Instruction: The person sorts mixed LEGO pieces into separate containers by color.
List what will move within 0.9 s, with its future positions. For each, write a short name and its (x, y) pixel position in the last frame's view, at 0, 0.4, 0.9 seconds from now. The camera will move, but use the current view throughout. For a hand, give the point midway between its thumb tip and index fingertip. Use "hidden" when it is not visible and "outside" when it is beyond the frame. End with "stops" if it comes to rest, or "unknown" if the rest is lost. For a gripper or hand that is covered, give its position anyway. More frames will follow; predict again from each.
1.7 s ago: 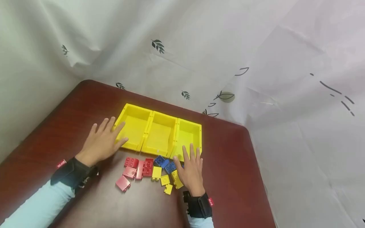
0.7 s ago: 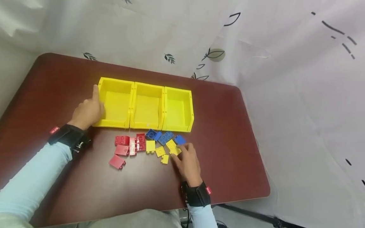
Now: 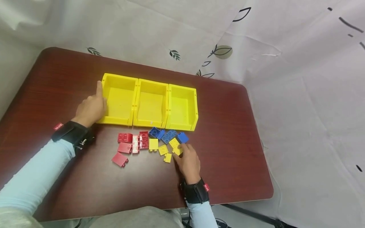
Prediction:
yellow square brick: (178, 150) (178, 149) (185, 110)
right hand: (176, 153) (178, 153) (185, 111)

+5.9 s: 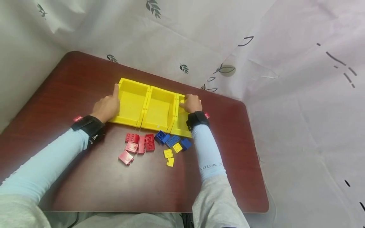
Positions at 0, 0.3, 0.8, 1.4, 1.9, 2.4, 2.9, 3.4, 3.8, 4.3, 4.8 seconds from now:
small yellow brick: (170, 162) (170, 162) (170, 162) (170, 162) (170, 162) (170, 162) (169, 161) (172, 159) (192, 107) (184, 100) (184, 102)
left hand: (115, 98) (115, 97) (115, 97) (116, 97) (115, 97) (115, 97) (118, 91) (118, 90) (117, 93) (115, 98) (115, 97)
right hand: (182, 101) (180, 104) (179, 106) (182, 103) (179, 111) (167, 157) (168, 163) (171, 159) (191, 110) (184, 101) (182, 103)

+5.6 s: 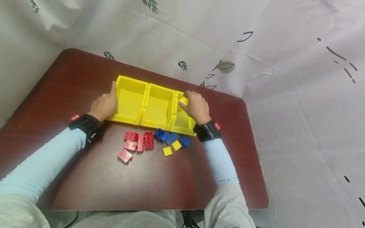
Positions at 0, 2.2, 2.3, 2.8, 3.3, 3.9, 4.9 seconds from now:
yellow square brick: (167, 151) (190, 99) (188, 99) (181, 97) (180, 97) (181, 98) (182, 99)
left hand: (113, 95) (114, 91) (115, 88) (113, 92) (113, 95) (113, 93) (115, 88)
right hand: (181, 100) (188, 100) (187, 98) (181, 97) (180, 98) (181, 98) (174, 136)

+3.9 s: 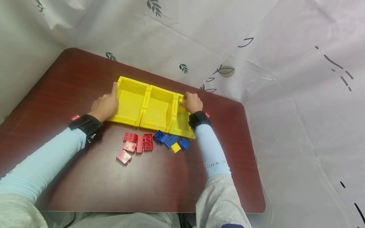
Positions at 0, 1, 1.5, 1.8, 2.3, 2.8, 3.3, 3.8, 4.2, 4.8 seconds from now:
yellow square brick: (176, 148) (176, 148) (175, 148) (174, 149) (177, 144) (185, 115) hidden hidden hidden hidden
right hand: (181, 100) (174, 138) (174, 149) (173, 149) (177, 143) (184, 115) (177, 114) (176, 113) (175, 114) (167, 116)

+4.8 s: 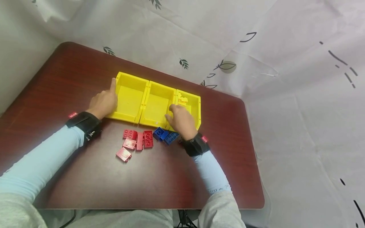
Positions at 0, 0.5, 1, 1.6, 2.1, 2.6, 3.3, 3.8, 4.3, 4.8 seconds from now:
dark blue square brick: (159, 133) (159, 133) (156, 138) (156, 130) (156, 95) hidden hidden hidden (153, 99) (153, 99)
right hand: (167, 113) (154, 134) (154, 138) (153, 131) (155, 96) (153, 94) (152, 95) (151, 97) (152, 97) (160, 140)

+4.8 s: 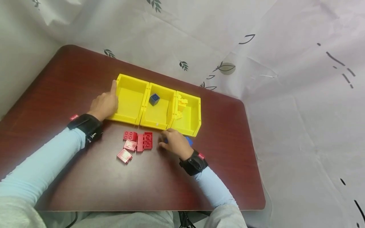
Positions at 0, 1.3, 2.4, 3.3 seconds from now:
small blue brick: (165, 140) (158, 100) (154, 95) (155, 96)
right hand: (160, 141) (154, 104) (151, 93) (156, 88)

